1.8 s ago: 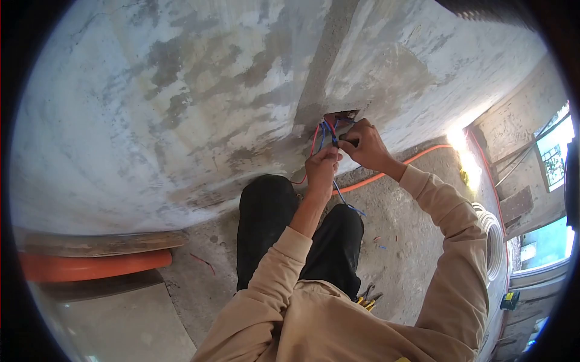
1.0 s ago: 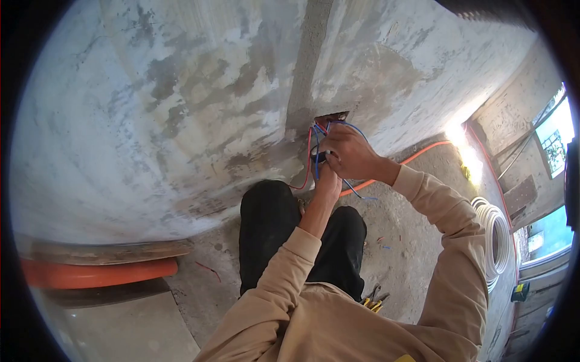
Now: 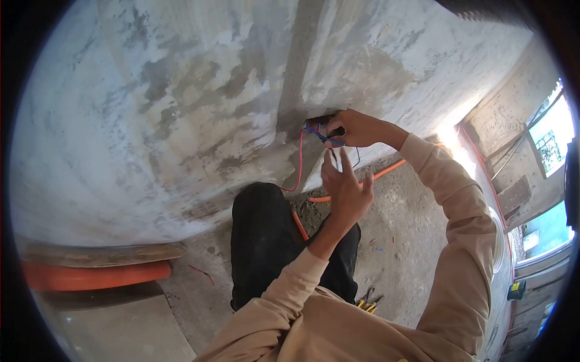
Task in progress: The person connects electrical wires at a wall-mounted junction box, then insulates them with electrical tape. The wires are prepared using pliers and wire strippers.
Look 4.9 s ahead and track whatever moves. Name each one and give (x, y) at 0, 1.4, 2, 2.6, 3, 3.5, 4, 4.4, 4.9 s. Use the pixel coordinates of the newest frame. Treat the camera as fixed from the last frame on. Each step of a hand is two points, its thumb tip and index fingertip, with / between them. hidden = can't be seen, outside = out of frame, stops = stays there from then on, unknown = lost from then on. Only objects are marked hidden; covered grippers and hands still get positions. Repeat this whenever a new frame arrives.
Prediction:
black electrical tape roll: (337, 132) (330, 143) (331, 143) (315, 149) (309, 157) (306, 154) (324, 148) (328, 143) (330, 141)
spliced blue and red wires: (330, 145) (320, 146) (318, 146) (319, 150) (314, 154) (314, 155) (325, 149) (330, 148) (332, 146)
left hand: (368, 173)/(341, 150) (326, 152)/(329, 151) (317, 149)/(322, 152) (319, 154)/(322, 155) (321, 159)/(319, 148) (321, 163)/(320, 157) (339, 152)/(336, 145) (341, 158)/(319, 140) (321, 168)/(318, 153)
right hand: (328, 144)/(332, 140) (328, 146)/(337, 146) (323, 149)/(333, 150) (325, 148)/(324, 146) (319, 159)/(314, 152) (311, 152)/(316, 151) (317, 156)/(332, 147) (328, 152)/(334, 147) (330, 146)/(330, 144)

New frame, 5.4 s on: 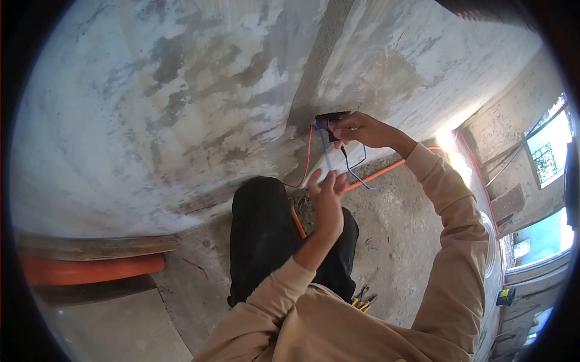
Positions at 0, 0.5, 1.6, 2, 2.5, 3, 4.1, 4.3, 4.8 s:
black electrical tape roll: (334, 133) (337, 132) (337, 140) (335, 143) (339, 146) (331, 150) (314, 161) (312, 166) (325, 150)
spliced blue and red wires: (342, 148) (342, 150) (330, 145) (329, 143) (326, 141) (325, 149) (319, 154) (319, 143) (325, 149)
left hand: (333, 173)/(330, 166) (359, 180)/(360, 175) (329, 142)/(340, 142) (328, 145)/(333, 144) (323, 140)/(331, 144) (325, 152)/(328, 150) (326, 156)/(322, 146) (324, 154)/(321, 144) (324, 163)/(316, 152)
right hand: (336, 133)/(342, 144) (335, 129)/(340, 141) (342, 134)/(344, 141) (322, 139)/(344, 151) (329, 143)/(342, 149) (331, 151)/(333, 156) (321, 162)/(316, 153) (307, 172)/(315, 164) (330, 151)/(331, 154)

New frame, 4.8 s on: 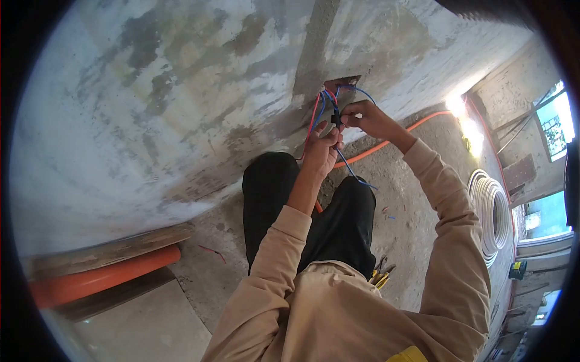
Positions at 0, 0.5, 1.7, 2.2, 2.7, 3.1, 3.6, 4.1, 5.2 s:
black electrical tape roll: (336, 119) (329, 122) hidden (368, 118) (367, 112) (366, 103) (362, 116) (361, 124) (367, 118)
spliced blue and red wires: (336, 118) (336, 118) (336, 113) (353, 114) (357, 122) (360, 115) (361, 118) (363, 113) (359, 120)
left hand: (336, 132)/(326, 122) (338, 133)/(340, 122) (340, 133)/(335, 126) (327, 161)/(326, 150) (351, 114)/(353, 107) (359, 109)/(355, 100) (349, 109)/(372, 109) (349, 106)/(364, 106) (361, 111)/(351, 108)
right hand: (342, 120)/(343, 122) (345, 114)/(343, 112) (328, 155)/(328, 146) (363, 121)/(361, 115) (383, 135)/(393, 135) (354, 123)/(372, 112) (345, 125)/(361, 116) (349, 124)/(365, 108) (358, 125)/(379, 109)

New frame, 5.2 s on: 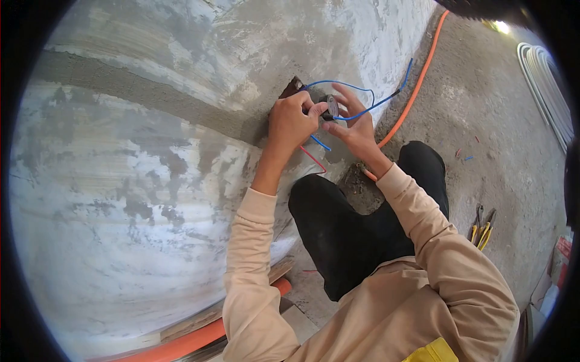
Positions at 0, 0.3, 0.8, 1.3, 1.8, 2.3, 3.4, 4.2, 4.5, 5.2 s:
black electrical tape roll: (330, 108) (327, 119) (331, 134) (332, 105) (331, 121) (332, 115) (331, 118) hidden hidden hidden
left hand: (320, 106)/(308, 112) (314, 115)/(321, 107) (313, 116)/(320, 109) (324, 112)/(318, 113) (312, 115)/(319, 108) (316, 122)/(321, 113) (319, 109)/(326, 102) (317, 110)/(326, 103) (309, 115)/(313, 106) (306, 120)/(310, 111)
right hand: (324, 122)/(335, 88) (319, 131)/(323, 106) (323, 125)/(329, 126) (324, 125)/(342, 97) (324, 135)/(329, 104) (331, 129)/(328, 124) (326, 130)/(329, 112) (459, 165)/(463, 161) (346, 121)/(345, 112) (336, 102)/(330, 134)

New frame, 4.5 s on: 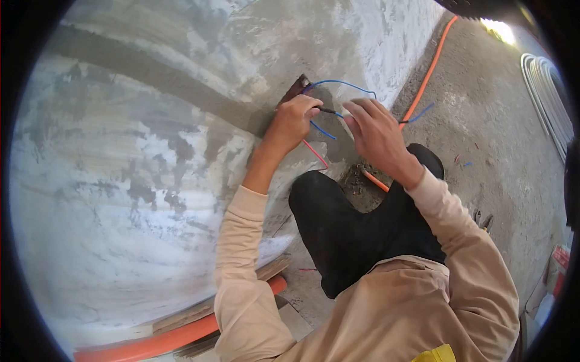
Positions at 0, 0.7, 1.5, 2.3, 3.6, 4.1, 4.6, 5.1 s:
left hand: (315, 111)/(319, 102) (311, 116)/(316, 108) (300, 154)/(295, 147) (370, 206)/(369, 205) unknown
right hand: (350, 116)/(350, 108) (341, 100)/(334, 131) (334, 102)/(338, 137) (476, 232)/(491, 202) unknown

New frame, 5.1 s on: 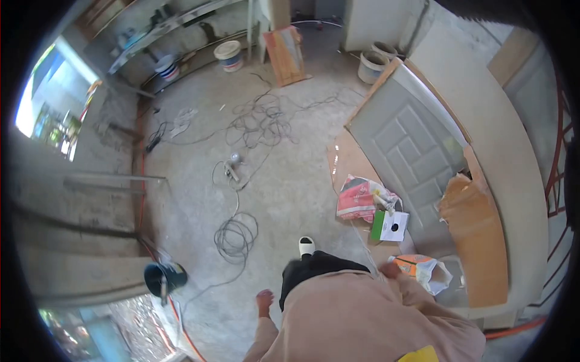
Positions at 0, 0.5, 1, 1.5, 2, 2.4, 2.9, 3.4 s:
left hand: (268, 292)/(270, 289) (247, 153)/(247, 154) (270, 80)/(268, 80) (303, 40)/(303, 42) (317, 16)/(317, 16) (316, 20)/(315, 22) (309, 19)/(309, 21) (312, 10)/(313, 10)
right hand: (379, 271)/(380, 270) (361, 170)/(365, 177) (342, 107)/(344, 110) (363, 62)/(363, 65) (357, 38)/(357, 41) (376, 33)/(373, 34) (354, 10)/(353, 12) (344, 6)/(343, 7)

